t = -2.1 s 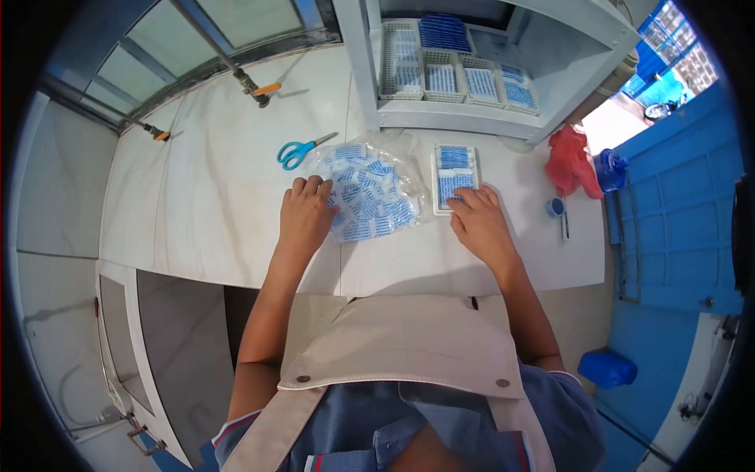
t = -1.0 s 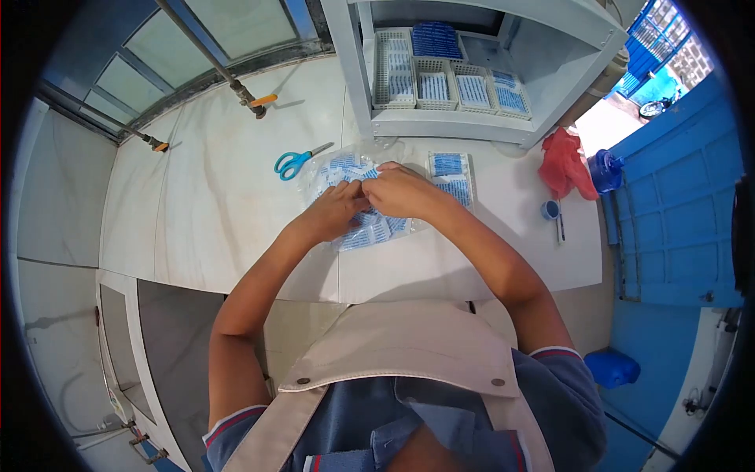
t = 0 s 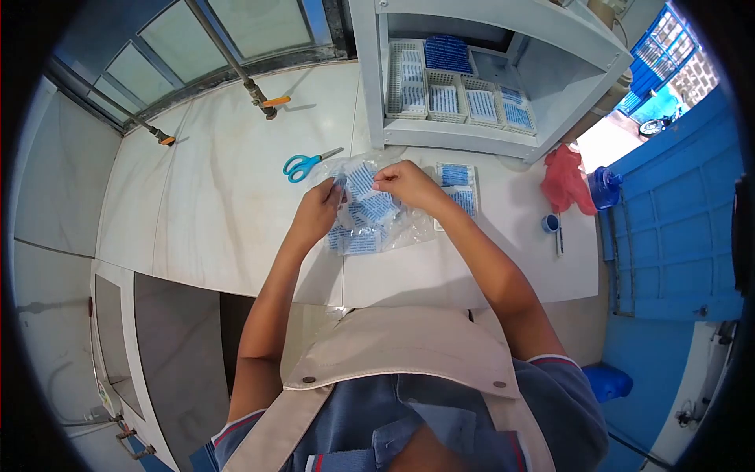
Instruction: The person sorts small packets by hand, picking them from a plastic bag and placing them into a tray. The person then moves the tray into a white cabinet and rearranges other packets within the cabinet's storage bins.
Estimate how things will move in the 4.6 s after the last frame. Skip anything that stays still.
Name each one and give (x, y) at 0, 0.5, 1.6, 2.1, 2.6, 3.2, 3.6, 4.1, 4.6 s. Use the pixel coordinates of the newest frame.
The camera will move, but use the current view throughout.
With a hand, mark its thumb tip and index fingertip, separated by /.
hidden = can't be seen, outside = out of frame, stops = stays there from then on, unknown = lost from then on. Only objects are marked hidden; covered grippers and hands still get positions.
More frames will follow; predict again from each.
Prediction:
small stack of blue-and-white packets: (360, 182) (357, 186) (347, 192) (356, 201) (370, 187) (447, 191) (460, 202) stops
left hand: (339, 190)/(340, 197) (351, 190)/(354, 187) (334, 189)/(345, 183) (346, 201)/(362, 197) (356, 185)/(365, 180) (439, 185)/(433, 194) (450, 193)/(457, 174) (448, 191)/(451, 185) (371, 184)/(373, 179)
right hand: (372, 190)/(376, 187) (359, 182)/(365, 177) (360, 182)/(363, 181) (356, 181)/(357, 179) (385, 169)/(378, 172) (446, 186)/(444, 184) (460, 205)/(465, 194) (460, 213)/(465, 203) (456, 210)/(458, 210)

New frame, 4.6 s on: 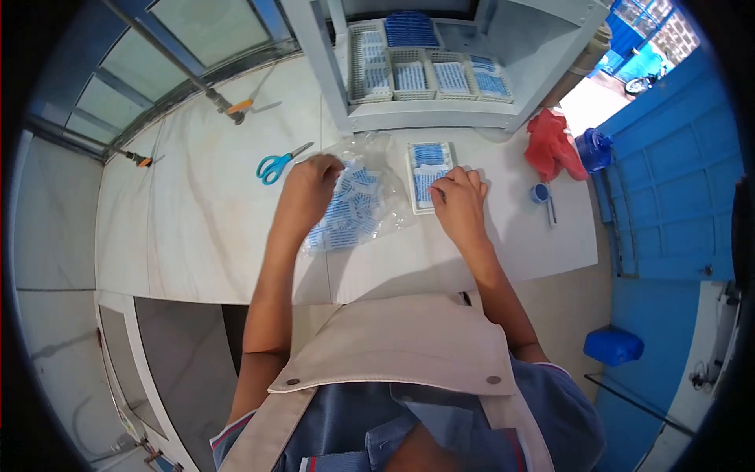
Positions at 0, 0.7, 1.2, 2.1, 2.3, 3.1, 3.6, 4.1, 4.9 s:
small stack of blue-and-white packets: hidden (344, 206) (333, 188) (384, 171) (361, 164) (389, 166) (422, 172) (432, 185) (426, 188)
left hand: (338, 177)/(340, 172) (338, 215)/(334, 202) (337, 205)/(333, 191) (376, 174)/(378, 174) (358, 166)/(362, 167) (378, 165)/(386, 157) (401, 160)/(430, 172) (384, 161)/(395, 169) (361, 220)/(368, 206)
right hand: (434, 191)/(436, 192) (428, 183)/(425, 179) (347, 172)/(340, 154) (428, 142)/(424, 140) (436, 134)/(428, 132) (417, 153)/(412, 147) (439, 155)/(434, 155) (449, 171)/(450, 163) (439, 185)/(430, 178)

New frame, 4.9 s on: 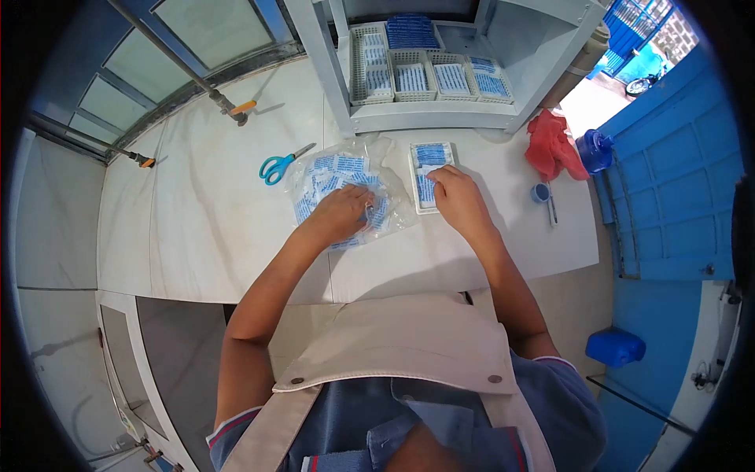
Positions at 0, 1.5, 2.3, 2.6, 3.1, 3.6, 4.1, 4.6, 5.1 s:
left hand: (363, 220)/(370, 206) (381, 223)/(373, 207) (421, 171)/(430, 176) (420, 158)/(426, 159) (426, 180)/(412, 185) (426, 188)/(427, 153) (424, 186)/(420, 157) (420, 189)/(422, 176) (323, 196)/(324, 182)
right hand: (440, 185)/(431, 178) (441, 185)/(433, 179) (439, 163)/(435, 145) (440, 167)/(435, 151) (446, 168)/(437, 160) (449, 175)/(445, 161) (442, 197)/(443, 191) (447, 205)/(446, 191) (427, 212)/(430, 204)

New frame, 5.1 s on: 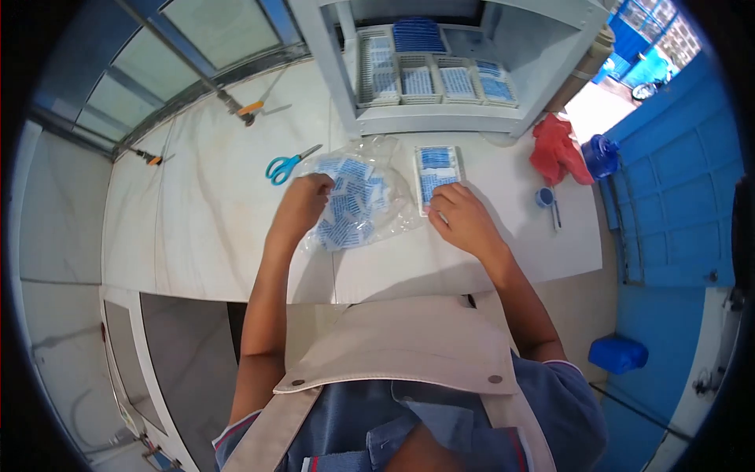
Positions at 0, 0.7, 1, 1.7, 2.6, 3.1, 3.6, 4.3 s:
small stack of blue-and-white packets: hidden (334, 181) (364, 170) (376, 168) (442, 188) stops
left hand: (329, 196)/(330, 183) (343, 187)/(342, 179) (371, 170)/(366, 158) (362, 140)/(366, 144) (438, 168)/(426, 168) (435, 178)/(428, 173) (407, 199)/(412, 186) (364, 188)/(364, 156)
right hand: (431, 214)/(434, 207) (431, 182)/(428, 178) (380, 164)/(376, 159) (393, 158)/(386, 156) (451, 182)/(444, 167) (455, 196)/(447, 182) (453, 203)/(445, 184) (429, 211)/(431, 196)

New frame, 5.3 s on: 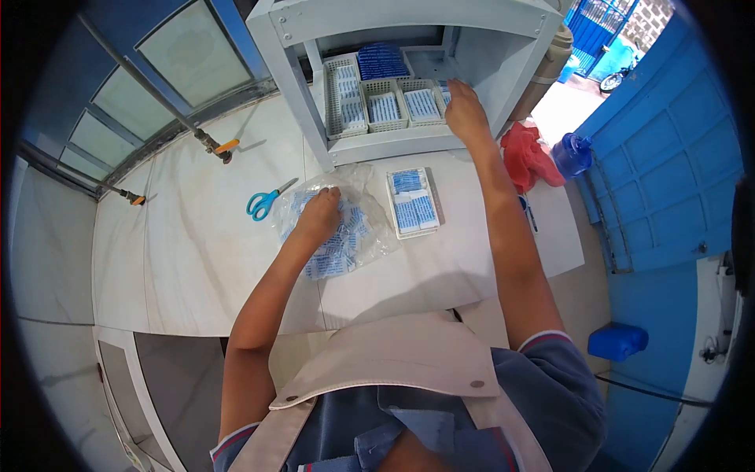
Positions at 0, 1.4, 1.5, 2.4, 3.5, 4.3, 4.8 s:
thick stack of blue-and-white packets: hidden (321, 217) (321, 215) (275, 249) (291, 243) (289, 250) (296, 240)
left hand: (339, 214)/(337, 197) (309, 205)/(328, 204) (315, 204)/(331, 204) (277, 238)/(276, 217) (278, 218)/(286, 207) (286, 239)/(290, 223) (272, 223)/(293, 208)
right hand: (450, 100)/(451, 86) (323, 201)/(320, 197) (324, 202)/(317, 191) (325, 224)/(313, 213) (294, 232)/(300, 230) (324, 201)/(327, 206) (317, 256)/(307, 250)

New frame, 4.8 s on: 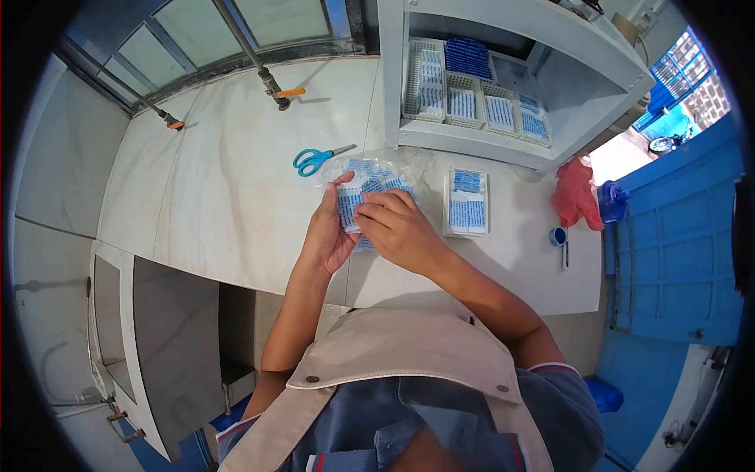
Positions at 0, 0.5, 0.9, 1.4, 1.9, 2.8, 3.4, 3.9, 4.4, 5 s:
thick stack of blue-and-white packets: (350, 208) (353, 208) (362, 203) (370, 199) (388, 194) (415, 186) (479, 188) (527, 179) (531, 144) (544, 120)
left hand: (329, 184)/(354, 174) (346, 184)/(363, 175) (368, 189)/(373, 174) (362, 181)/(372, 166) (372, 170)/(386, 157) (414, 174)/(421, 156) (475, 151)/(481, 148) (523, 142)/(525, 139) (525, 115)/(526, 123) (526, 119)/(543, 111)
right hand: (368, 230)/(360, 222) (404, 167)/(403, 164) (391, 186)/(391, 184) (388, 174)/(394, 177) (380, 175)/(396, 185) (418, 169)/(424, 167) (486, 216)/(481, 189) (533, 207)/(536, 193) (538, 174)/(545, 147) (554, 123)/(550, 118)

